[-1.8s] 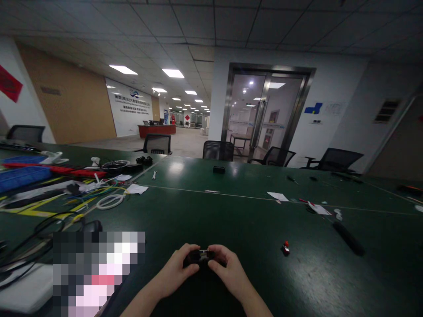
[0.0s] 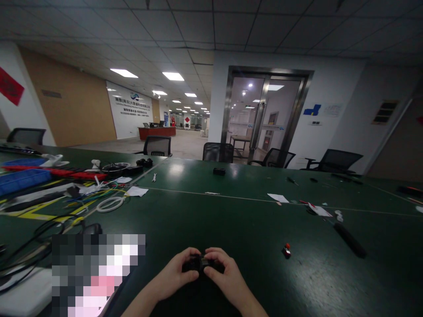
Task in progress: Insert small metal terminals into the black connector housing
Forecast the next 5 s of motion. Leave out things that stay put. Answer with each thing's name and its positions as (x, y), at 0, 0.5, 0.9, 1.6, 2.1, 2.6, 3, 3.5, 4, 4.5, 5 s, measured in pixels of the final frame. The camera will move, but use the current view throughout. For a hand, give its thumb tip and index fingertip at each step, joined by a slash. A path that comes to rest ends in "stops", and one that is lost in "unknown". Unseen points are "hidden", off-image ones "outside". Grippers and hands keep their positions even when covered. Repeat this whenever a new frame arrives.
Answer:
small metal terminal: (204, 262) (209, 256) (214, 250) (223, 243) (227, 242) (227, 243) (224, 243) (206, 256) (203, 266) stops
right hand: (207, 270)/(203, 261) (209, 262)/(208, 254) (214, 255)/(212, 248) (225, 246)/(224, 239) (228, 244)/(228, 239) (228, 245)/(227, 240) (225, 246)/(224, 240) (209, 263)/(207, 254) (206, 274)/(201, 265) (208, 273)/(203, 266) (209, 272)/(203, 265)

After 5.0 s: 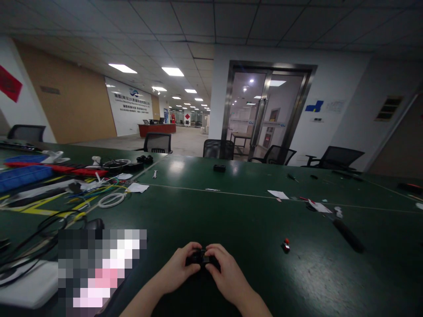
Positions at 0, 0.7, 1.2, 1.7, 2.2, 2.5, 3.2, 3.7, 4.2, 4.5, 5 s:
small metal terminal: (206, 260) (205, 261) (204, 260) (203, 259) (203, 259) (203, 258) (203, 261) (204, 260) (208, 253) (213, 249) (217, 244)
right hand: (210, 266)/(203, 259) (208, 268)/(203, 260) (211, 270)/(206, 251) (210, 269)/(206, 254) (209, 269)/(205, 256) (210, 267)/(205, 256) (206, 270)/(202, 259) (207, 270)/(202, 260) (211, 259)/(208, 251) (214, 253)/(211, 248) (219, 247)/(216, 240)

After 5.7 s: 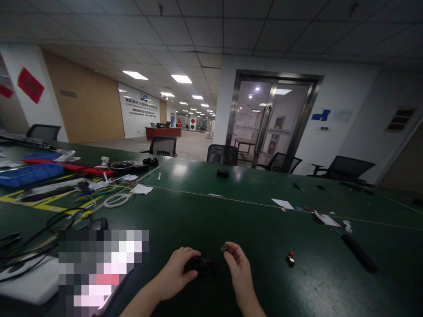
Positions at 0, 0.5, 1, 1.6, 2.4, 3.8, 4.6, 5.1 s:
small metal terminal: (224, 248) (224, 246) (223, 245) (204, 269) (204, 270) (205, 268) (206, 265) (205, 261)
left hand: (194, 276)/(202, 257) (194, 276)/(202, 257) (194, 276)/(202, 258) (193, 276)/(201, 257) (193, 278)/(201, 258) (193, 279)/(202, 253) (200, 269)/(207, 266) (196, 274)/(201, 250)
right hand: (225, 250)/(224, 244) (225, 249)/(225, 243) (224, 249)/(223, 244) (205, 276)/(201, 269) (207, 277)/(200, 271) (211, 279)/(206, 262) (210, 272)/(206, 265) (211, 268)/(206, 259)

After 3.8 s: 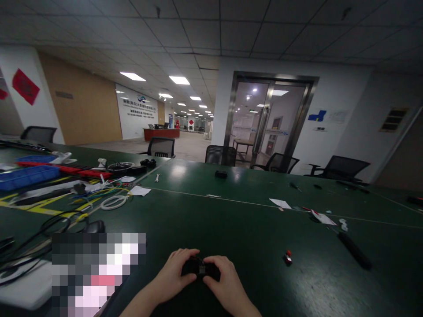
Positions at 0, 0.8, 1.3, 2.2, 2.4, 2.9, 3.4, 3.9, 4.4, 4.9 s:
small metal terminal: (202, 269) (203, 265) (202, 261) (205, 260) (213, 254) (223, 244) (230, 244) (232, 242) (229, 242) (222, 244)
left hand: (190, 280)/(199, 253) (197, 269)/(204, 266) (193, 275)/(198, 251) (194, 278)/(200, 258) (195, 277)/(200, 260) (196, 276)/(200, 259) (196, 275)/(199, 256) (196, 276)/(200, 257) (196, 274)/(200, 258) (196, 277)/(200, 257)
right hand: (208, 279)/(203, 263) (208, 272)/(203, 266) (207, 269)/(203, 260) (207, 264)/(205, 259) (212, 257)/(210, 252) (223, 248)/(224, 241) (233, 245)/(232, 241) (233, 244)/(234, 241) (230, 245)/(231, 241) (222, 248)/(223, 242)

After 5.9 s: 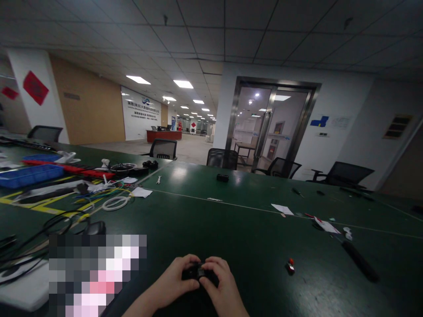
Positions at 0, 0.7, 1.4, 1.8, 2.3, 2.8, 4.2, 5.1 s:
left hand: (197, 287)/(200, 263) (196, 288)/(201, 264) (195, 287)/(202, 263) (195, 288)/(202, 264) (193, 289)/(200, 263) (195, 286)/(200, 262) (200, 278)/(202, 263) (198, 280)/(201, 254)
right hand: (204, 279)/(200, 270) (207, 280)/(201, 273) (209, 282)/(202, 274) (208, 280)/(203, 273) (208, 271)/(206, 265) (205, 279)/(200, 272) (203, 285)/(195, 279) (205, 277)/(201, 272)

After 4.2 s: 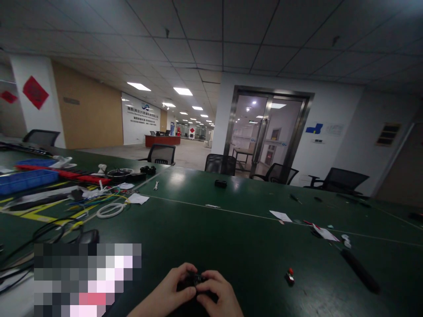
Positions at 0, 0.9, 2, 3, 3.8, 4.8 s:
small metal terminal: (198, 280) (198, 278) (201, 274) (199, 288) (200, 285) (218, 262)
black connector housing: (192, 281) (193, 277) (198, 275) (193, 286) stops
left hand: (197, 290)/(199, 274) (195, 292)/(198, 264) (196, 281)/(199, 267) (187, 300)/(197, 279) stops
right hand: (200, 298)/(192, 292) (202, 289)/(198, 284) (203, 286)/(202, 268) (203, 300)/(197, 288) (204, 296)/(199, 285) (220, 264)/(218, 257)

